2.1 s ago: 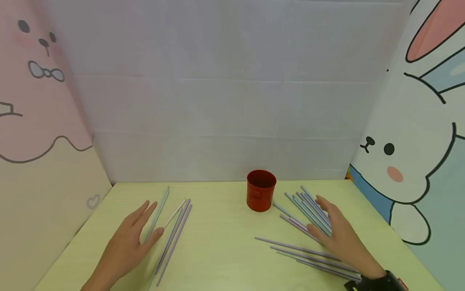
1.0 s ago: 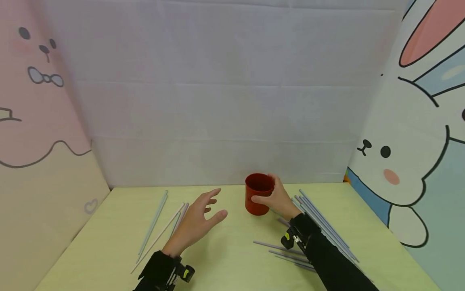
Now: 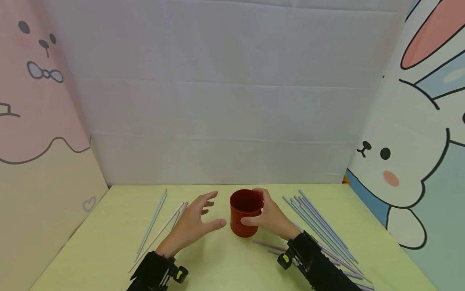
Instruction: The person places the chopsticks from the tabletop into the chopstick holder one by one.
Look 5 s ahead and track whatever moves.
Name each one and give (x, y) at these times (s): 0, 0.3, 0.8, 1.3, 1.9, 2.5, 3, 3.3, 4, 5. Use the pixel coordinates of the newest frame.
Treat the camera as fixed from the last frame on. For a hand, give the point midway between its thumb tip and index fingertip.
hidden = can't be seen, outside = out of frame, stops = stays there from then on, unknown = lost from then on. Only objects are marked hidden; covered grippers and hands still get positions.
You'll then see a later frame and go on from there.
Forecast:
red cup-shaped chopstick holder: (246, 213) (239, 224) (231, 230) (228, 232) stops
purple chopstick: (336, 278) (336, 278) (336, 278) (336, 278) (336, 278) (336, 278) (331, 277) (329, 280) (265, 253) (238, 254)
left hand: (221, 207) (221, 216) (222, 221) (225, 222) (225, 224) (225, 223) (225, 223) (224, 222) (221, 228) (236, 256)
right hand: (247, 205) (240, 215) (233, 221) (229, 223) (298, 237) (369, 287) outside outside (304, 255) (257, 251)

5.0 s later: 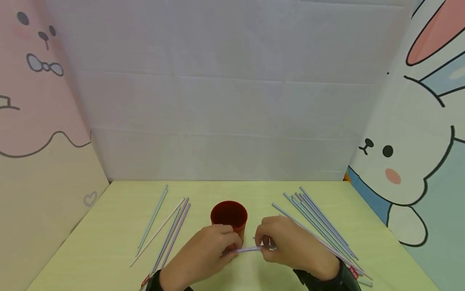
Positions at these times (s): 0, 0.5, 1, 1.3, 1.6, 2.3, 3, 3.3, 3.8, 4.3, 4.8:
purple chopstick: (241, 251) (222, 212) (213, 179) (220, 184) (225, 192) (226, 200) (232, 199) stops
pale green chopstick: (365, 283) (365, 283) (365, 283) (365, 283) (365, 283) (365, 283) (365, 283) (365, 283) (365, 283) (322, 268) (310, 269)
left hand: (238, 253) (223, 215) (212, 176) (219, 180) (225, 190) (226, 199) (223, 196) (221, 202) (238, 246) (244, 269) (241, 262)
right hand: (259, 247) (256, 209) (234, 214) (230, 218) (230, 217) (231, 217) (233, 216) (249, 210) (307, 247) (347, 279) (338, 279)

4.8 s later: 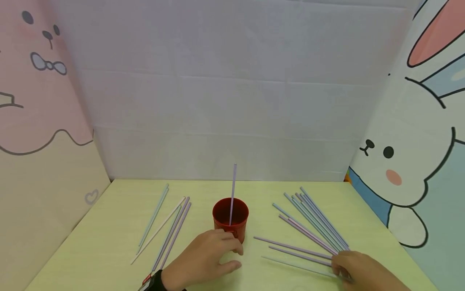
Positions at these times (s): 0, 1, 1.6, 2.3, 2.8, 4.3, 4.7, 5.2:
pale green chopstick: (309, 269) (236, 248) (228, 243) (219, 198) (217, 171) (230, 195) stops
left hand: (240, 261) (232, 250) (230, 245) (221, 200) (217, 168) (229, 192) (228, 191) (234, 212)
right hand: (338, 279) (252, 249) (249, 236) (243, 208) (232, 215) (231, 216) (231, 215) (258, 215)

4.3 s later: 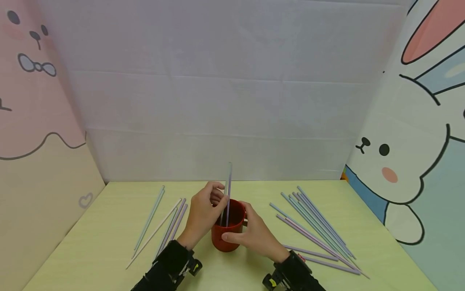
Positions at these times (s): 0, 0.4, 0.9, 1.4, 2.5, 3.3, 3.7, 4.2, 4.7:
purple chopstick: (315, 260) (315, 260) (315, 260) (315, 260) (281, 260) (227, 242) (227, 241) (227, 220) (223, 190)
left hand: (225, 193) (224, 192) (230, 213) (228, 255) (233, 258) (239, 244) (238, 243) (230, 223) (225, 188)
right hand: (228, 217) (228, 217) (255, 215) (308, 252) (303, 263) (251, 243) (247, 241) (253, 212) (231, 217)

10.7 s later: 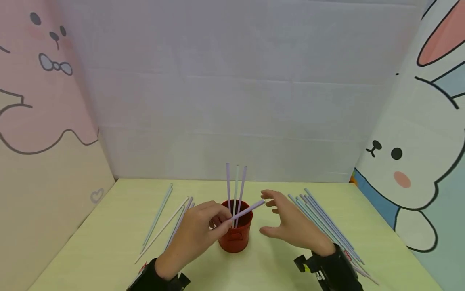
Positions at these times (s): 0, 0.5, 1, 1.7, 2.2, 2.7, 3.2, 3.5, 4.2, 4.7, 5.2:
purple chopstick: (228, 221) (225, 196) (227, 177) (227, 187) (226, 194) (226, 198) stops
purple chopstick: (325, 245) (325, 245) (325, 245) (325, 245) (325, 245) (325, 245) (325, 245) (325, 245) (325, 245) (319, 240) (308, 232)
left hand: (230, 223) (227, 190) (227, 171) (225, 179) (224, 190) (225, 196) (226, 194) (226, 195) (243, 249) (251, 264) (238, 238)
right hand: (259, 211) (242, 216) (235, 220) (236, 220) (236, 220) (235, 220) (235, 220) (244, 218) (303, 230) (308, 238) (294, 231)

